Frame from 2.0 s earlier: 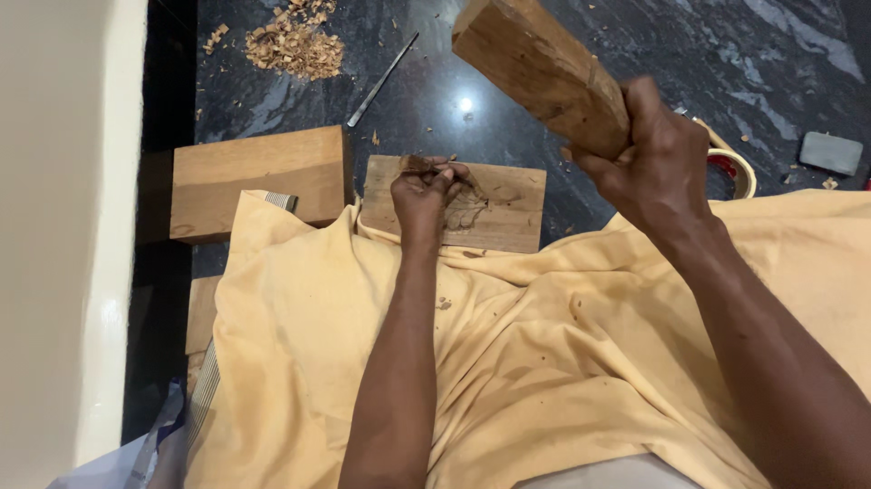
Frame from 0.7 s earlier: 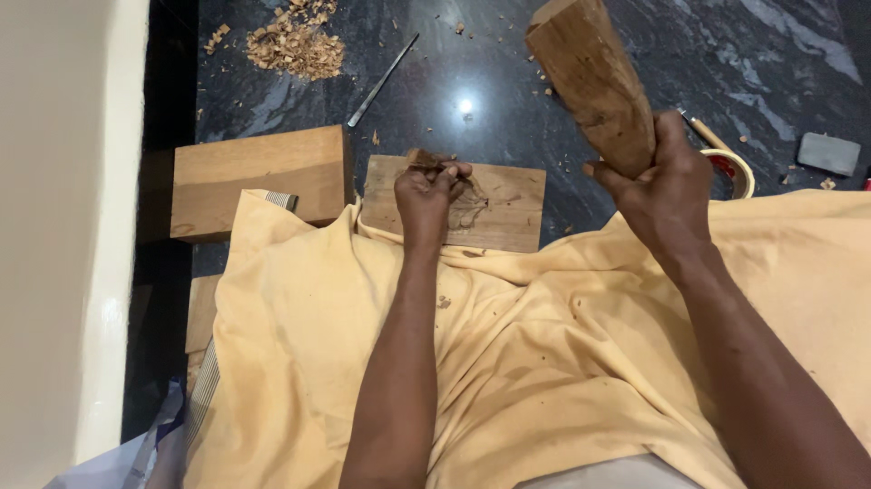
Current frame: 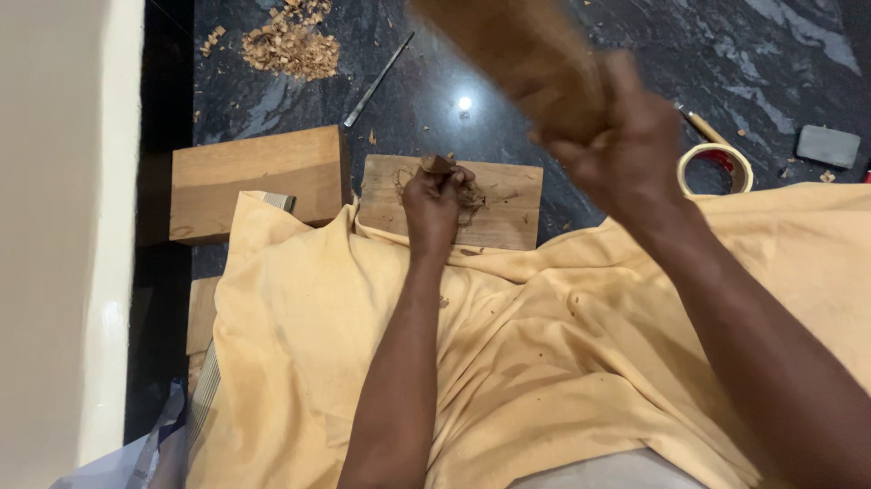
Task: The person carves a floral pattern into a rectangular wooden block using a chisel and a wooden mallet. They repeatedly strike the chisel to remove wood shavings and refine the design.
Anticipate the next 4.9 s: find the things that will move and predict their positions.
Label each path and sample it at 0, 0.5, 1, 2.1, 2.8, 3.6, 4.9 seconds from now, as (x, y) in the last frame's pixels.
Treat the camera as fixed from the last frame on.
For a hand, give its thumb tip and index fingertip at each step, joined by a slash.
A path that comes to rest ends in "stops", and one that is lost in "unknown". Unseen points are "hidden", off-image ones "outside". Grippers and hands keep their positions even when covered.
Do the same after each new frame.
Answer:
wooden mallet: (531, 65) (496, 138) (578, 102) (596, 109) (544, 106) (629, 113) (597, 115)
small carving chisel: (440, 168) (457, 176) (438, 169) (434, 172) (470, 181) (436, 167) (449, 178)
left hand: (457, 175)/(458, 169) (470, 183)/(473, 173) (461, 173)/(459, 167) (456, 174)/(453, 168) (478, 180)/(477, 173) (456, 166)/(454, 161) (470, 178)/(469, 172)
right hand: (533, 132)/(580, 82) (549, 169)/(553, 135) (581, 178)/(622, 133) (593, 190)/(639, 151) (566, 171)/(598, 135) (617, 195)/(663, 163) (609, 186)/(653, 150)

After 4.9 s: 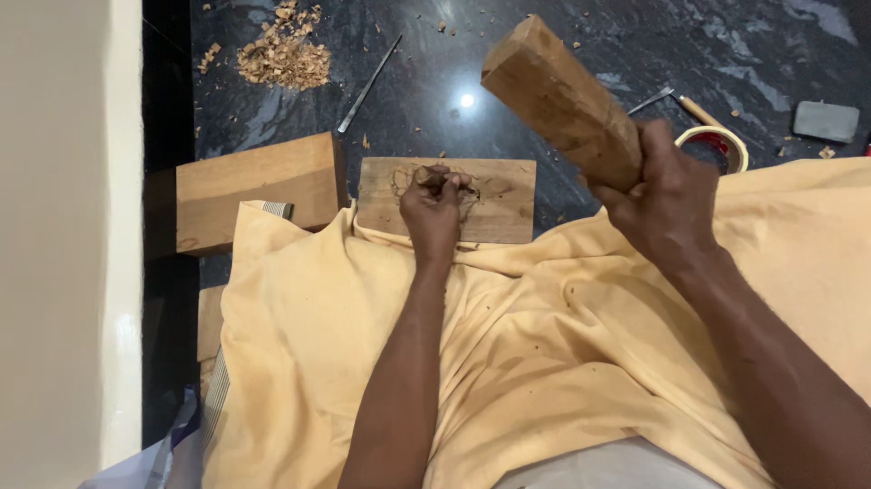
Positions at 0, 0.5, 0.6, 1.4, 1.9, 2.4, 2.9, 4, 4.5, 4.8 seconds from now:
wooden mallet: (569, 109) (500, 140) (501, 178) (564, 100) (529, 160) (571, 165) (573, 166) (607, 99) (594, 82) (490, 147)
small carving chisel: (433, 179) (464, 184) (473, 206) (455, 183) (441, 184) (417, 164) (444, 166) (464, 170) (448, 175) (460, 177)
left hand: (454, 178)/(452, 173) (470, 187)/(471, 182) (477, 189)/(479, 185) (471, 183)/(468, 179) (461, 183)/(464, 181) (446, 178)/(442, 166) (463, 185)/(467, 179) (472, 187)/(480, 183) (466, 190)/(471, 186) (467, 194)/(474, 189)
right hand: (586, 178)/(626, 141) (548, 187)/(563, 143) (563, 204)/(558, 168) (584, 172)/(629, 134) (577, 211)/(585, 166) (575, 243)/(605, 195) (576, 241)/(603, 199) (581, 173)/(636, 137) (569, 150)/(616, 120) (560, 167)/(562, 144)

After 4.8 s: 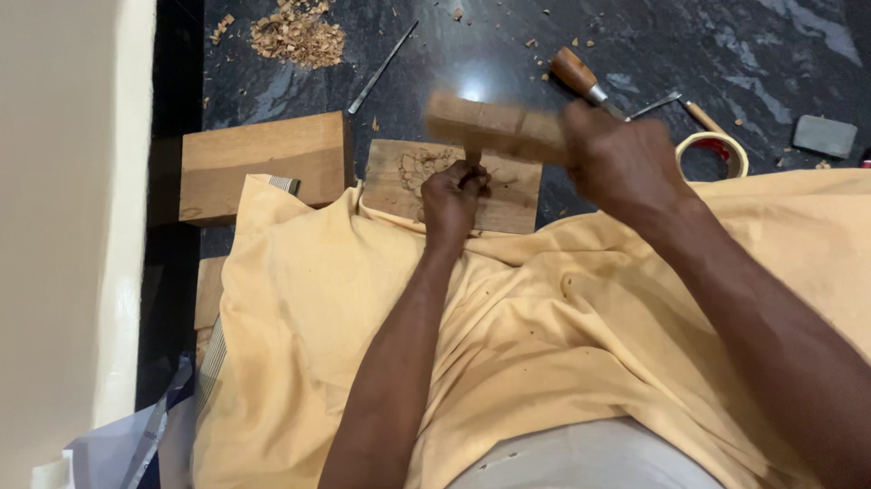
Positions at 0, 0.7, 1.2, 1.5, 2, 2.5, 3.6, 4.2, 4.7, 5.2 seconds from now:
wooden mallet: (506, 130) (644, 37) (593, 64) (607, 68) (577, 57) (567, 81) (486, 109) (586, 77) (581, 79) (492, 125)
small carving chisel: (472, 160) (469, 158) (450, 160) (445, 156) (467, 157) (463, 170) (466, 165) (438, 161) (441, 161) (471, 169)
left hand: (477, 178)/(485, 174) (476, 175)/(480, 168) (470, 178)/(473, 170) (468, 176)/(470, 169) (476, 176)/(478, 171) (470, 177)/(473, 165) (473, 178)/(474, 173) (458, 175)/(461, 168) (461, 175)/(465, 169) (474, 177)/(470, 181)
right hand: (574, 155)/(579, 131) (578, 67)/(635, 25) (585, 138)/(626, 101) (591, 137)/(639, 109) (556, 111)/(590, 79) (581, 151)/(616, 113) (554, 136)/(558, 106) (588, 145)/(629, 119) (582, 142)/(625, 118) (564, 146)/(562, 118)

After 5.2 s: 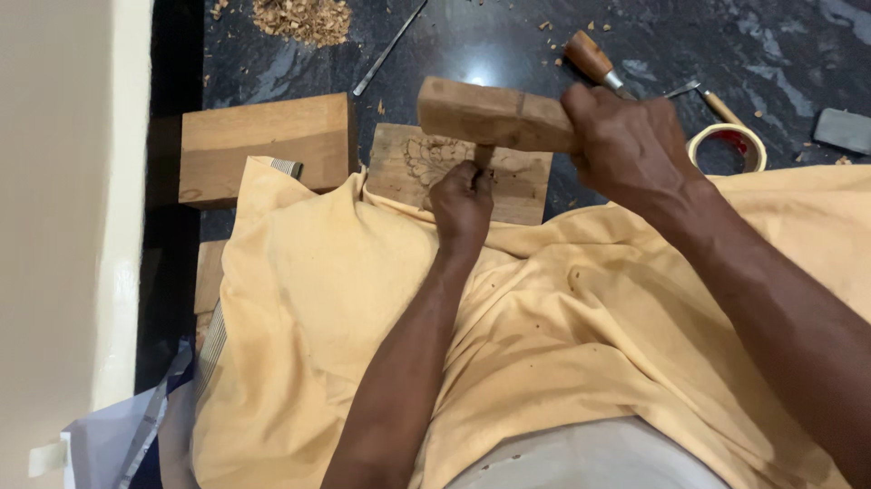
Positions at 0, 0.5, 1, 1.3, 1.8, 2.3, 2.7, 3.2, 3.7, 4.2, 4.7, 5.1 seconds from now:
wooden mallet: (506, 117) (608, 83) (601, 85) (639, 58) (598, 109) (569, 119) (564, 35) (543, 82) (560, 59) (550, 61) (527, 68) (520, 72)
small carving chisel: (482, 162) (451, 159) (451, 156) (468, 157) (403, 151) (412, 109) (418, 136) (424, 142) (425, 142) (432, 146) (434, 139) (431, 56)
wooden block with floral carving: (457, 173) (457, 173) (457, 173) (457, 173) (457, 173) (459, 169) (472, 139) (469, 134) (473, 137) (478, 139) (471, 148) (461, 156)
left hand: (484, 170)/(481, 174) (469, 172)/(471, 165) (473, 171)/(475, 165) (477, 174)/(477, 172) (430, 151)/(432, 148) (403, 125)/(401, 115) (406, 164)/(407, 156) (413, 167)/(414, 162) (419, 169)/(416, 160) (425, 174)/(424, 165) (427, 157)/(426, 158) (441, 67)/(448, 69)
right hand: (580, 140)/(580, 111) (610, 161)/(648, 117) (607, 162)/(642, 124) (593, 114)/(641, 65) (574, 187)/(598, 166) (535, 184)/(564, 169) (536, 100)/(576, 64) (509, 145)/(540, 136) (526, 124)/(561, 106) (525, 128)/(558, 95) (511, 131)/(536, 96) (505, 140)/(525, 100)

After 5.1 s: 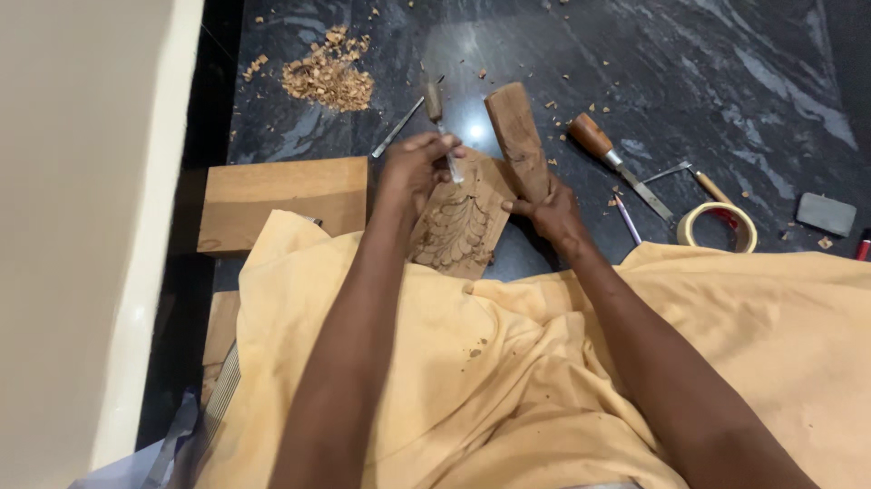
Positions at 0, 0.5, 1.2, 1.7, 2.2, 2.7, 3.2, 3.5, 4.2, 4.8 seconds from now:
wooden mallet: (520, 147) (605, 175) (610, 203) (607, 203) (613, 198) (690, 98) (568, 131) (640, 126) (674, 86) (615, 90)
small carving chisel: (441, 129) (497, 141) (492, 132) (506, 149) (506, 149) (508, 157) (504, 158) (481, 135) (493, 147) (494, 155)
wooden block with floral carving: (463, 217) (445, 200) stops
left hand: (450, 139)/(456, 141) (492, 166)/(498, 164) (487, 158)/(496, 152) (490, 174)/(502, 172) (490, 175)/(502, 173) (492, 179)/(502, 179) (488, 184)/(501, 179) (479, 158)/(487, 151) (482, 176)/(490, 172) (481, 182)/(489, 178)
right hand: (505, 206)/(523, 171) (578, 242)/(593, 222) (578, 265)/(597, 250) (579, 263)/(596, 248) (581, 255)/(599, 248) (613, 165)/(656, 152) (587, 180)/(604, 152) (599, 183)/(631, 166) (605, 149)/(649, 130) (581, 154)/(602, 140)

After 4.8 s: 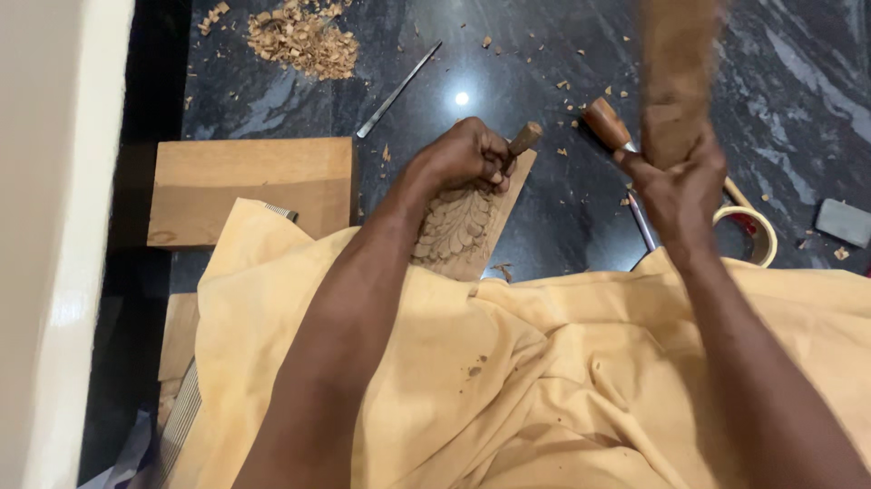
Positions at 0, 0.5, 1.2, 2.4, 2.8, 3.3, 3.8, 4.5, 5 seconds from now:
wooden mallet: (676, 84) (684, 131) (662, 137) (665, 137) (631, 144) (703, 88) (644, 132) (642, 134) (636, 138)
small carving chisel: (516, 148) (497, 123) (513, 134) (473, 101) (508, 125) (518, 135) (491, 145) (493, 112) (492, 115)
left hand: (498, 179)/(508, 175) (494, 147)/(503, 142) (500, 165)/(511, 159) (470, 123)/(480, 115) (489, 151)/(503, 150) (491, 156)/(504, 159) (480, 165)/(490, 165) (481, 140)/(489, 139) (480, 143)/(490, 140)
right hand: (624, 158)/(649, 142) (631, 201)/(665, 187) (617, 208)/(649, 193) (628, 212)/(665, 187) (603, 217)/(638, 188) (611, 171)/(657, 158) (610, 203)/(655, 181) (600, 204)/(633, 188) (597, 206)/(632, 188)

